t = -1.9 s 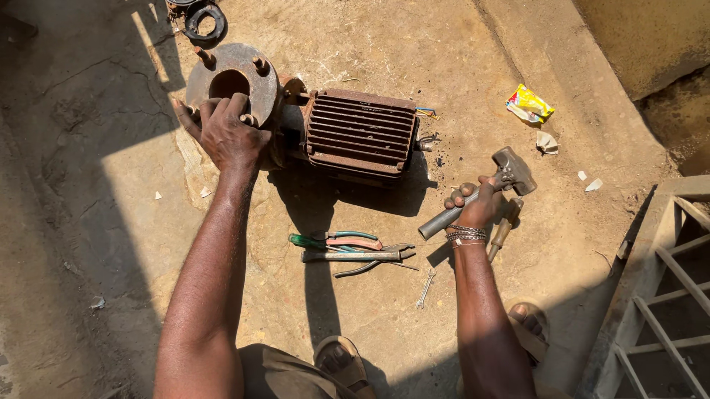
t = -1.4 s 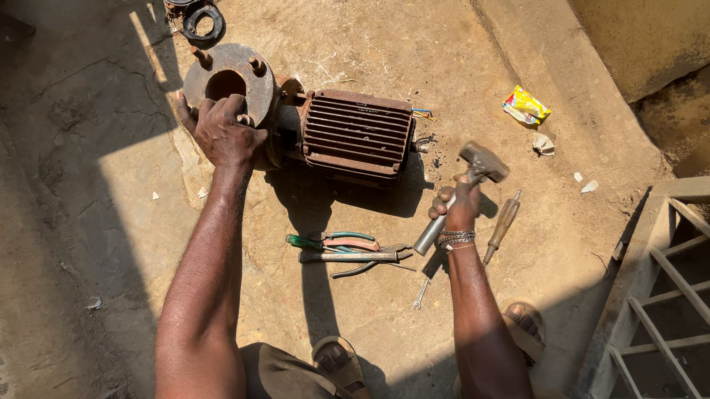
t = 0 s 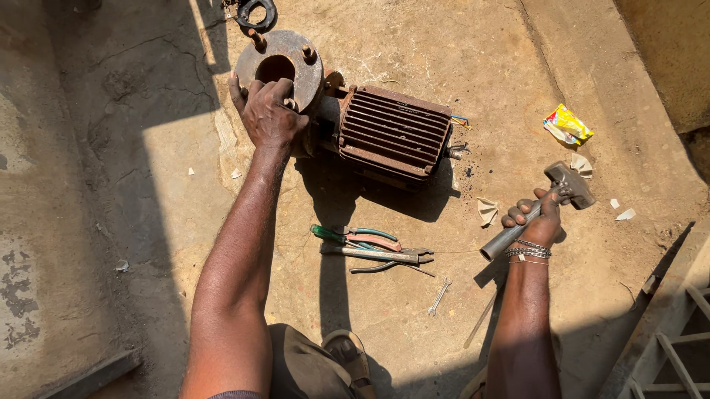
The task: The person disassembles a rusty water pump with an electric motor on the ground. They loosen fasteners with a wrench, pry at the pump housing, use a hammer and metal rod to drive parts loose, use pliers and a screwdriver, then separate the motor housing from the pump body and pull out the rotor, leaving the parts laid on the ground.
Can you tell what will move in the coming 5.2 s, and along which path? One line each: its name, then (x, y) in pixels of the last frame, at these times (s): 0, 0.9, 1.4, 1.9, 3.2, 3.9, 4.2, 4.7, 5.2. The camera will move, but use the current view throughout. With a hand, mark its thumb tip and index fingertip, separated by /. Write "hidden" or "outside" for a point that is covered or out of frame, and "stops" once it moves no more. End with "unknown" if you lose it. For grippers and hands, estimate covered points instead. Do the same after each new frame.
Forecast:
steel club hammer: (548, 201) (486, 202) (481, 195) (510, 217) (491, 225) (486, 224) (499, 225) (536, 173) (547, 15)
metal rod chisel: (369, 254) (369, 254) (369, 254) (369, 254) (369, 254) (388, 197) (306, 50) (355, 27) (361, 18)
flanged pump body with rotor: (285, 86) (279, 84) (281, 83) (293, 87) (285, 128) stops
left hand: (306, 116)/(290, 91) (299, 112)/(287, 93) (301, 110)/(286, 88) (315, 114)/(302, 101) (358, 249)/(369, 230) (375, 215)/(383, 191) (330, 61)/(321, 38) (361, 37)/outside (374, 37)/outside
right hand: (552, 192)/(535, 191) (492, 190)/(480, 193) (485, 184)/(473, 185) (510, 206)/(502, 210) (482, 216)/(490, 222) (476, 210)/(483, 216) (488, 206)/(490, 214) (517, 173)/(523, 165) (514, 32)/outside

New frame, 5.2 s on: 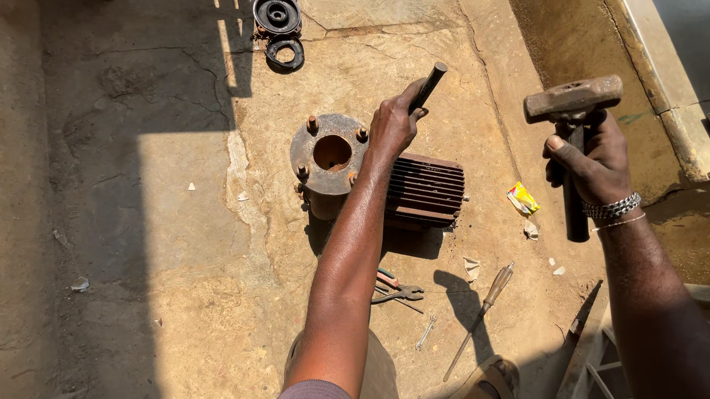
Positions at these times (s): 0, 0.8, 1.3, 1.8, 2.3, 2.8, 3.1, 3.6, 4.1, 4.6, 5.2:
steel club hammer: (572, 135) (538, 40) (538, 44) (508, 70) (536, 55) (547, 66) (560, 69) (545, 92) (560, 101) (527, 97) (528, 112)
metal rod chisel: (422, 95) (424, 105) (426, 104) (424, 104) (428, 106) (430, 109) (436, 111) (452, 126) (436, 113) (442, 121) (437, 124)
left hand: (422, 110)/(428, 73) (421, 120)/(432, 92) (423, 119)/(432, 93) (423, 118)/(434, 88) (424, 118)/(434, 89) (425, 123)/(435, 93) (430, 125)/(440, 96) (441, 136)/(456, 114) (430, 129)/(436, 102) (435, 134)/(445, 110) (428, 136)/(438, 115)
right hand: (551, 140)/(564, 112) (508, 44)/outside (520, 48)/outside (499, 92)/(518, 19) (507, 70)/outside (524, 64)/(593, 5) (530, 59)/(599, 6) (527, 92)/(584, 43) (528, 89)/(580, 50) (511, 108)/(552, 54) (510, 119)/(572, 62)

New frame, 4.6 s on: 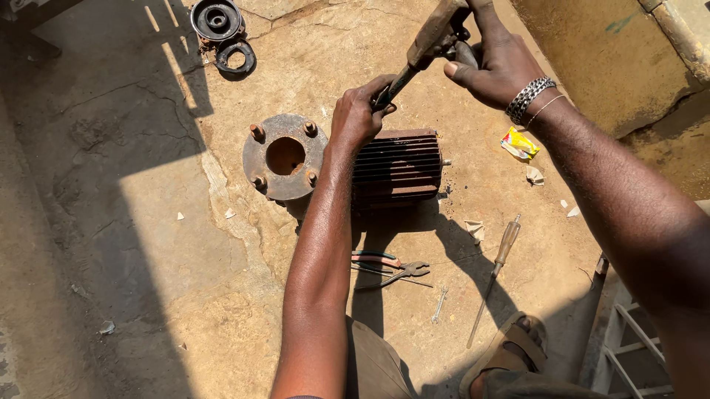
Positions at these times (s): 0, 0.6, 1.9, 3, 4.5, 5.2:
steel club hammer: (457, 47) (462, 64) (442, 254) stops
metal rod chisel: (388, 93) (383, 97) (391, 140) (398, 309) stops
green-handled screwdriver: (383, 274) (383, 274) (383, 274) (349, 265) (352, 116) (300, 127)
left hand: (393, 106)/(396, 77) (387, 109)/(390, 84) (376, 139)/(382, 106) (329, 254)/(302, 252) (298, 155)/(263, 142) (291, 169)/(260, 143)
right hand: (457, 59)/outside (459, 71)/outside (434, 257)/(433, 227) (467, 238)/(485, 218) (440, 63)/(392, 90) (333, 82)/(335, 123)

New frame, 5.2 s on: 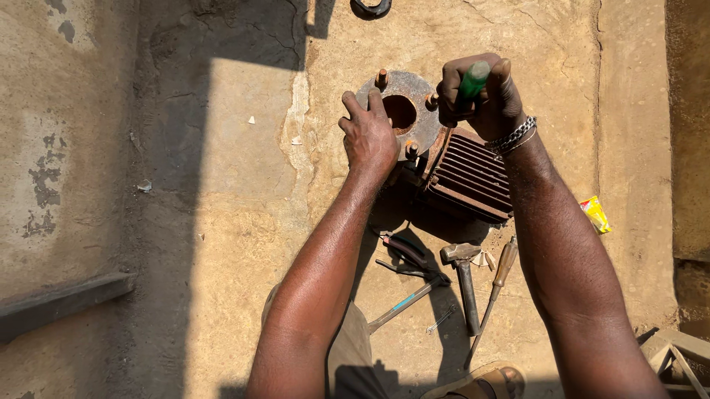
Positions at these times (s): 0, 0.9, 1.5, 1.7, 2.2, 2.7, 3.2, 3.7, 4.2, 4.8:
green-handled screwdriver: (465, 100) (534, 144) (531, 170) (528, 171) (522, 176) (519, 172) (477, 243) (488, 331) stops
flanged pump body with rotor: (397, 129) (392, 125) (389, 119) (387, 118) (389, 121) (384, 124) (398, 100) (371, 149) (380, 112) (373, 118)
left hand: (384, 131)/(370, 91) (366, 114)/(355, 76) (365, 106)/(349, 62) (364, 105)/(345, 66) (366, 106)/(346, 76) (360, 113)/(341, 81) (382, 77)/(361, 52) (346, 153)/(323, 127) (360, 108)/(333, 81) (359, 121)/(338, 85)
right hand: (510, 70)/(468, 110) (647, 154)/(573, 165) (623, 190)/(579, 189) (621, 185)/(578, 182) (596, 196)/(564, 190) (605, 180)/(575, 176) (470, 236)/(483, 241) (440, 163)/(469, 131) (439, 162)/(474, 140) (443, 162)/(477, 142)

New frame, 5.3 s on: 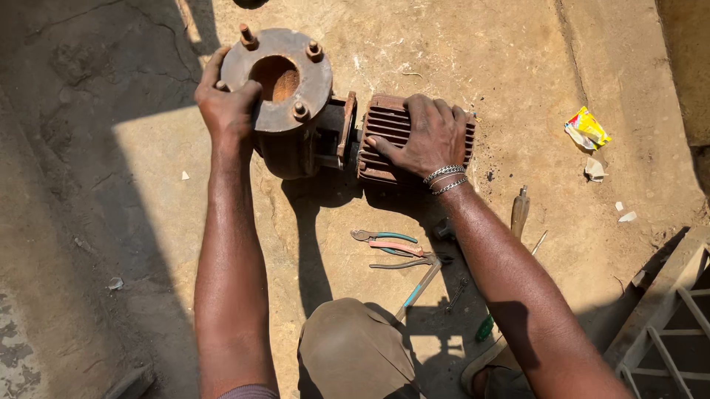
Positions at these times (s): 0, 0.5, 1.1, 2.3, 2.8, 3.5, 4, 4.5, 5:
steel club hammer: (446, 233) (446, 233) (462, 237) (476, 169) (489, 167) (474, 173) (482, 215) (480, 225) (480, 225)
flanged pump body with rotor: (288, 102) (263, 142) (252, 133) (256, 131) (258, 130) (255, 129) (270, 132) (276, 137) (272, 130)
left hand: (255, 89)/(226, 51) (233, 153)/(197, 116) (233, 139)/(211, 136) (228, 133)/(207, 132) (231, 133)/(207, 134) (235, 135)/(204, 130) (246, 133)/(223, 126) (259, 145)/(235, 140) (257, 131)/(234, 128)
right hand: (373, 141)/(410, 105) (464, 172)/(475, 161) (448, 240)/(455, 234) (488, 149)/(483, 157) (476, 149)/(472, 156) (463, 152)/(463, 161) (478, 193)/(491, 201) (382, 121)/(397, 96) (383, 119)/(400, 98)

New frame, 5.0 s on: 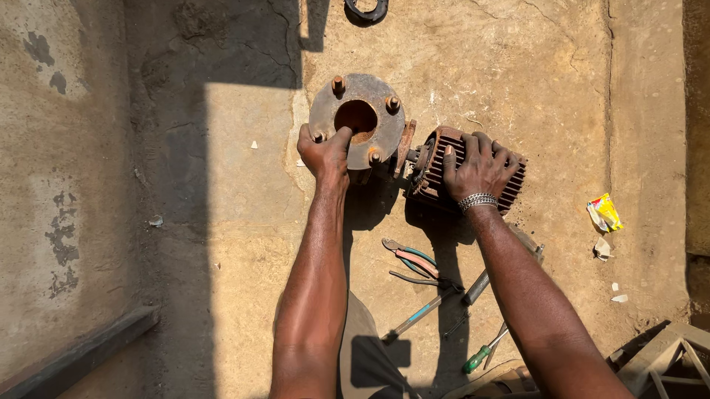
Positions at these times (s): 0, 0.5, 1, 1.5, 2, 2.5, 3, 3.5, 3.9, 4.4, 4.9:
flanged pump body with rotor: (359, 131) (363, 133) (377, 187) (376, 165) (355, 159) (348, 166) (325, 218) (295, 241) (284, 231) (293, 213) (293, 245)
rusty finned motor housing: (469, 173) (473, 173) (490, 156) (492, 161) (492, 156) (490, 151) (507, 152) stops
left hand: (348, 127)/(327, 119) (348, 131)/(331, 122) (372, 207)/(352, 200) (375, 162)/(322, 143) (398, 175)/(423, 125) (402, 165)/(412, 149) (370, 214)/(381, 188) (315, 222)/(320, 195) (299, 208)/(287, 178) (325, 205)/(321, 173) (320, 229)/(321, 200)
right hand: (448, 151)/(466, 138) (437, 166)/(470, 138) (452, 154)/(468, 120) (458, 144)/(477, 119) (454, 148)/(475, 125) (451, 150)/(472, 124) (474, 159)/(481, 129) (472, 157)/(483, 128) (474, 154)/(486, 132) stops

